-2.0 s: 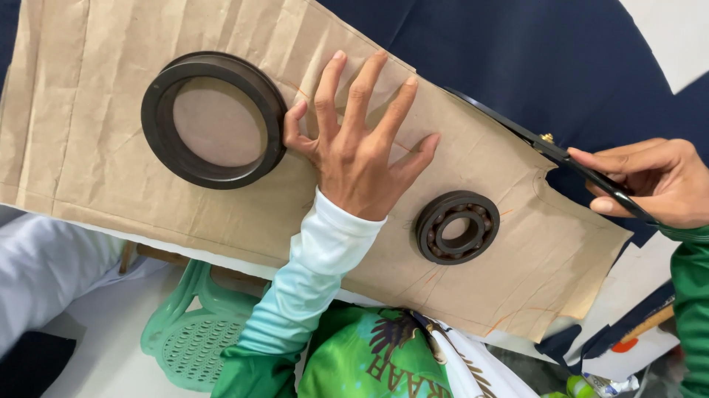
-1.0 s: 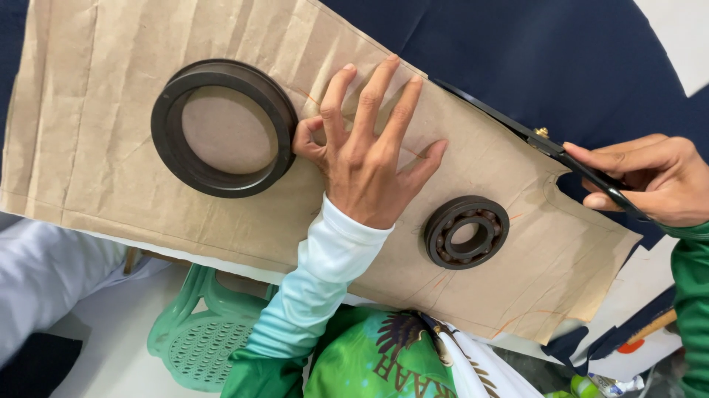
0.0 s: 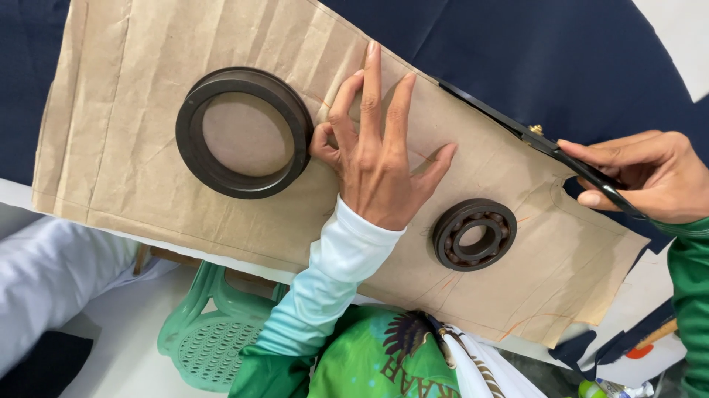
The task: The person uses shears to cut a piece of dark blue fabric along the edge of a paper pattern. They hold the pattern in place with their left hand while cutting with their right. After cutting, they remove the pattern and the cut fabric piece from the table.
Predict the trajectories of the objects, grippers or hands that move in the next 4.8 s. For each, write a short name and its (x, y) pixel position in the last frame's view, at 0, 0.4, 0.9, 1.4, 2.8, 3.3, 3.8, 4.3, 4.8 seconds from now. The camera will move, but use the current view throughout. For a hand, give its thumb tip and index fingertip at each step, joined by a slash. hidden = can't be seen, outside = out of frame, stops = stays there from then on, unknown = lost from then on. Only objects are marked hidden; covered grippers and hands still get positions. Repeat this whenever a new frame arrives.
black tailor's shears: (536, 140) (530, 133) (515, 125) (511, 119) (487, 108) (481, 100) (476, 97) (466, 95) (458, 94)
left hand: (449, 138)/(411, 84) (447, 141)/(408, 85) (425, 125)/(408, 118) (359, 119)/(372, 93) (372, 133)/(356, 62) (368, 126)/(338, 50) (367, 129)/(335, 54) (367, 127)/(332, 57) (366, 134)/(326, 74)
right hand: (580, 205)/(568, 143) (573, 198)/(562, 136) (559, 188)/(546, 130) (557, 185)/(542, 126) (533, 178)/(521, 116) (528, 171)/(516, 110) (522, 169)/(507, 104) (513, 168)/(499, 104) (502, 166)/(491, 102)

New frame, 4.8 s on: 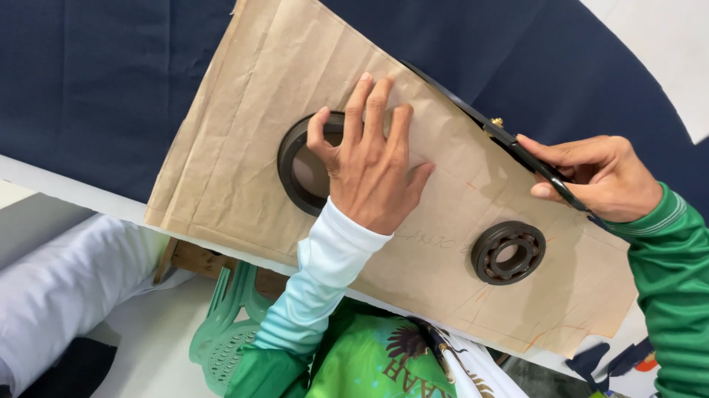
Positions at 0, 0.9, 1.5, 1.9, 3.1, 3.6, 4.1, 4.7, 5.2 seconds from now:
black tailor's shears: (496, 133) (484, 120) (485, 121) (474, 120) (464, 107) (459, 101) (451, 94) (446, 87) (431, 76)
left hand: (422, 166)/(400, 119) (416, 164)/(401, 129) (410, 127)/(343, 66) (406, 114)/(345, 55) (387, 111)/(333, 49) (384, 115)/(335, 54) stops
right hand: (535, 194)/(526, 140) (522, 183)/(512, 126) (529, 181)/(512, 124) (515, 183)/(503, 124) (504, 172)/(494, 112) (500, 168)/(489, 107) (491, 160)/(479, 99) (487, 154)/(475, 92) (472, 143)/(457, 79)

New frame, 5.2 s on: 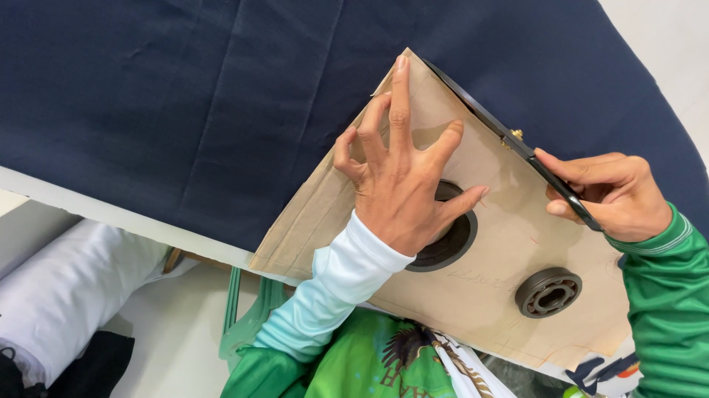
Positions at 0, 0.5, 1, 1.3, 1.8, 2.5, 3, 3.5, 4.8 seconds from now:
black tailor's shears: (515, 143) (510, 134) (508, 128) (511, 130) (602, 231) (593, 295) (374, 255) (368, 315) (375, 355)
left hand: (484, 191)/(453, 140) (482, 189)/(451, 140) (482, 185)/(452, 139) (483, 187)/(453, 142) (475, 196)/(444, 142) (366, 336)/(365, 341) (210, 190)/(211, 181) (272, 247)/(245, 236) (341, 215)/(337, 217)
right hand: (548, 211)/(541, 151) (544, 203)/(537, 143) (546, 196)/(535, 137) (542, 199)/(536, 137) (593, 305)/(621, 251) (557, 342)/(592, 317) (354, 320)/(389, 283) (323, 372)/(364, 343) outside/(367, 376)

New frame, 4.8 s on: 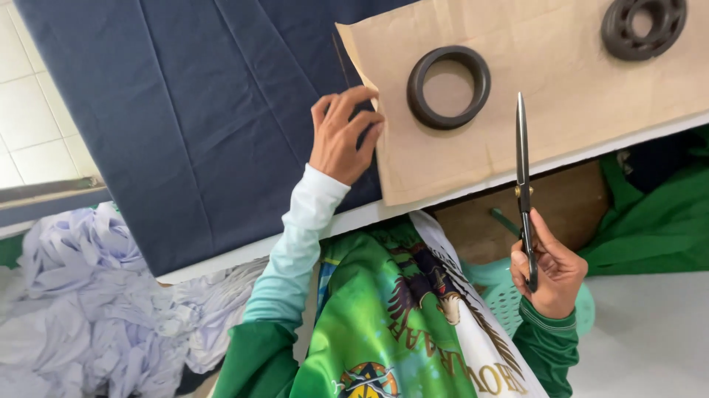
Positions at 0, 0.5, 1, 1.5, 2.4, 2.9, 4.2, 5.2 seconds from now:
black tailor's shears: (524, 192) (467, 246) (446, 266) (426, 279) (449, 215) (450, 228) (409, 259) (401, 245)
brown paper pattern: (543, 77) (543, 77) (543, 77) (543, 77) (519, 102) (507, 107) (504, 133) (505, 143)
left hand: (380, 119)/(378, 121) (349, 126)/(347, 126) (345, 146)/(338, 140) (338, 131)/(354, 125) (346, 113)/(358, 89) (349, 124)/(347, 107) (366, 107)/(384, 87) (366, 93)/(377, 85)
right hand: (516, 255)/(537, 213) (451, 303)/(478, 265) (436, 332)/(458, 288) (429, 333)/(435, 293) (438, 272)/(455, 236) (438, 282)/(458, 249) (413, 310)/(420, 274) (403, 295)/(411, 258)

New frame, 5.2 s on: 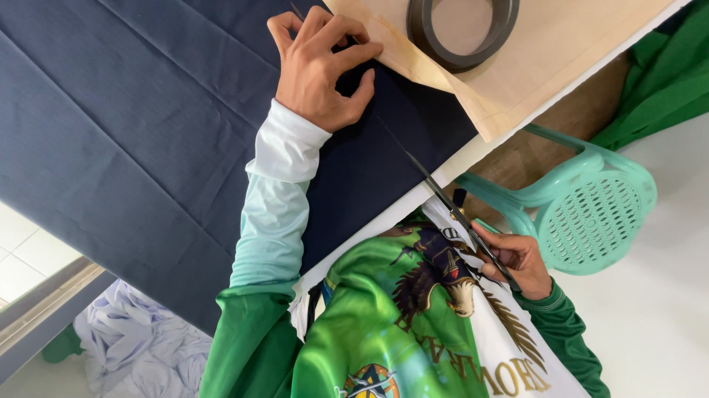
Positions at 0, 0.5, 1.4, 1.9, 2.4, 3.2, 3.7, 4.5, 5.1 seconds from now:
black tailor's shears: (456, 213) (456, 213) (452, 207) (452, 207) (444, 198) (438, 185) (436, 181) (425, 165) (415, 147)
brown paper pattern: (537, 50) (532, 50) (529, 54) (528, 52) (529, 38) (524, 24) (515, 20) (498, 7) outside
left hand: (369, 65)/(381, 50) (370, 60)/(375, 56) (346, 59)/(373, 52) (344, 53)/(370, 46) (340, 54)/(368, 48) (334, 53)/(368, 47) (330, 39)/(361, 34) (292, 13)/outside (274, 33)/outside
right hand: (481, 267)/(473, 223) (479, 269)/(476, 226) (474, 261)/(470, 219) (478, 262)/(470, 218) (465, 251)/(461, 209) (462, 240)/(453, 195) (458, 231)/(452, 192) (448, 217)/(457, 219) (440, 207)/(433, 168)

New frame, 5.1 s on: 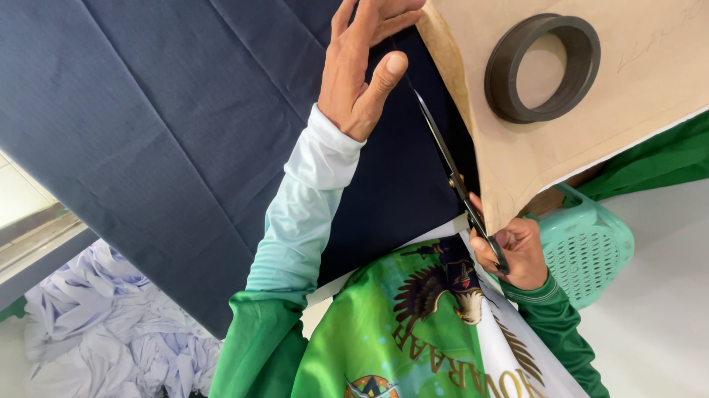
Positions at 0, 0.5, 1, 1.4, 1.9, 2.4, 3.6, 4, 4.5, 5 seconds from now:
black tailor's shears: (458, 180) (451, 168) (448, 153) (446, 147) (445, 139) (442, 127) (448, 138) (464, 135) (454, 128) (455, 120)
brown paper pattern: (604, 77) (600, 75) (603, 74) (591, 60) stops
left hand: (397, 62)/outside (395, 78)/outside (389, 82)/outside (367, 72)/outside (361, 65)/outside (360, 63)/outside (344, 56)/outside (342, 47)/outside (346, 44)/outside (345, 39)/outside
right hand: (472, 243)/(470, 203) (467, 231)/(467, 180) (484, 226)/(465, 173) (479, 217)/(463, 166) (471, 212)/(463, 160) (471, 198)/(462, 146) (467, 203)/(464, 155) (479, 201)/(477, 155) (491, 190)/(476, 142) (493, 180)/(476, 132)

